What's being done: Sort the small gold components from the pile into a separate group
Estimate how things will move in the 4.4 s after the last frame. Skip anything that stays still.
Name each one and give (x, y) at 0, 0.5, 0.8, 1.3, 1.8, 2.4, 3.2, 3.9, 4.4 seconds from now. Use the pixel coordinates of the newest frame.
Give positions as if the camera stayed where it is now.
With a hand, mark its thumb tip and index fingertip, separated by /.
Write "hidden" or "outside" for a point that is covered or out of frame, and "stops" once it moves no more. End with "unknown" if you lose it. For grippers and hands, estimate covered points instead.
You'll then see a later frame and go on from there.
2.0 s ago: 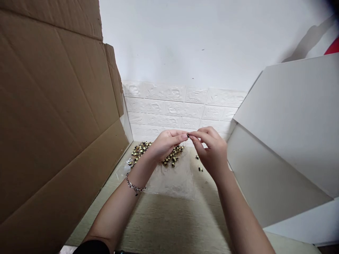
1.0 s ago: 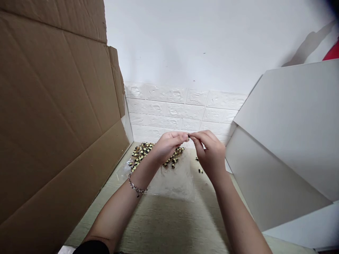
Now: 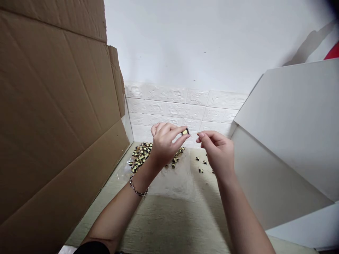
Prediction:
small gold and black coil component: (185, 132) (183, 130) (185, 131) (188, 134) (188, 135) (190, 138) (186, 134) (188, 135) (189, 136)
left hand: (189, 135)/(186, 130) (188, 133)/(185, 128) (189, 135)/(188, 128) (192, 139)/(190, 132) (191, 139)/(189, 133) (193, 141)/(191, 135) (189, 136)/(187, 131) (191, 139)/(189, 133) (192, 140)/(190, 134)
right hand: (201, 134)/(197, 138) (201, 135)/(196, 136) (202, 135)/(197, 134) (204, 134)/(199, 134) (205, 137)/(201, 139) (205, 135)/(201, 137) (201, 139)/(197, 129) (204, 136)/(198, 134) (204, 135)/(200, 138)

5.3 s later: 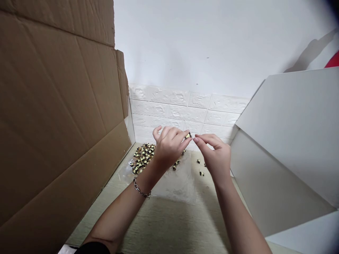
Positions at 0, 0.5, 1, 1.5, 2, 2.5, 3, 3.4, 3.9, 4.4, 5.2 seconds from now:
left hand: (190, 139)/(189, 134) (193, 140)/(190, 136) (194, 140)/(191, 136) (196, 142)/(193, 137) (197, 142)/(194, 138) (195, 141)/(193, 136) stops
right hand: (196, 139)/(194, 137) (200, 137)/(195, 137) (204, 135)/(200, 140) (205, 134)/(201, 141) (197, 137)/(195, 145) (201, 134)/(196, 139) (201, 133)/(196, 137) (198, 135)/(196, 139) stops

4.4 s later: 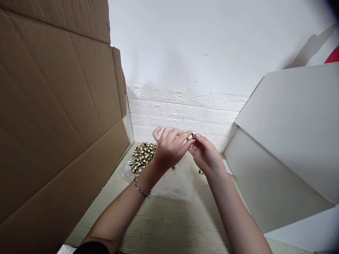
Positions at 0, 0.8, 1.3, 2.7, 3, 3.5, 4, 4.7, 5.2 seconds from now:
small gold and black coil component: (191, 137) (190, 136) (192, 139) (190, 141) (188, 142) (183, 137) (185, 133) stops
left hand: (192, 139)/(190, 134) (192, 139)/(191, 134) (195, 141)/(192, 136) (190, 144)/(188, 143) (188, 144)/(185, 143) (185, 139)/(183, 137) (184, 137)/(186, 131) stops
right hand: (195, 133)/(194, 136) (196, 134)/(196, 138) (199, 136)/(200, 140) (194, 138)/(193, 143) (190, 139)/(190, 145) (188, 143)/(184, 144) (193, 134)/(189, 140) (188, 139)/(187, 143) (187, 141)/(187, 144)

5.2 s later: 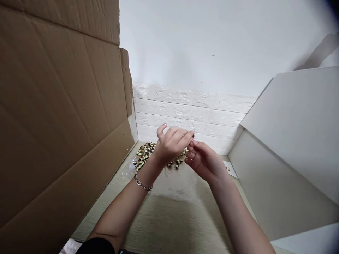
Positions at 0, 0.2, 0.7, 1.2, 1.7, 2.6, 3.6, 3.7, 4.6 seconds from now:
small gold and black coil component: (192, 135) (191, 134) (191, 135) (190, 135) (191, 134) (194, 146) (192, 143) (188, 137) (194, 141)
left hand: (192, 139)/(193, 133) (191, 138)/(192, 132) (190, 138)/(191, 134) (191, 138)/(192, 135) (193, 138)/(193, 133) (195, 145)/(196, 151) (191, 140)/(194, 145) (187, 135)/(192, 139) (193, 138)/(197, 143)
right hand: (193, 142)/(192, 145) (193, 142)/(192, 146) (195, 145)/(196, 149) (198, 142)/(198, 147) (198, 142)/(196, 146) (201, 141)/(197, 145) (198, 146)/(196, 150) (200, 144)/(200, 149) (205, 139)/(202, 142)

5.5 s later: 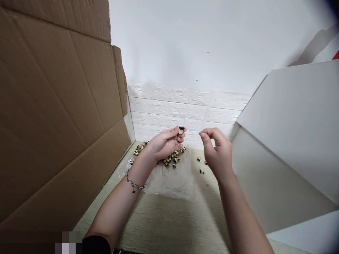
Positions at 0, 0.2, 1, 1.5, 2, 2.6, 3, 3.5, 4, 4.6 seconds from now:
small gold and black coil component: (181, 131) (187, 135) (191, 138) (190, 139) (190, 139) (190, 139) (191, 140) (190, 139) (192, 139) (193, 140)
left hand: (180, 127)/(185, 130) (186, 132)/(189, 134) (191, 137)/(194, 140) (191, 139)/(193, 144) (190, 136)/(194, 143) (188, 136)/(193, 141) (189, 137)/(192, 143) (189, 136)/(193, 141) (196, 146)/(195, 131) (196, 148)/(195, 127)
right hand: (204, 134)/(199, 138) (201, 136)/(198, 134) (195, 140)/(190, 138) (194, 141)/(191, 142) (194, 140)/(191, 140) (200, 137)/(198, 132) (199, 136)/(197, 141) (199, 137)/(197, 140) (202, 141)/(207, 123) (195, 144)/(196, 136)

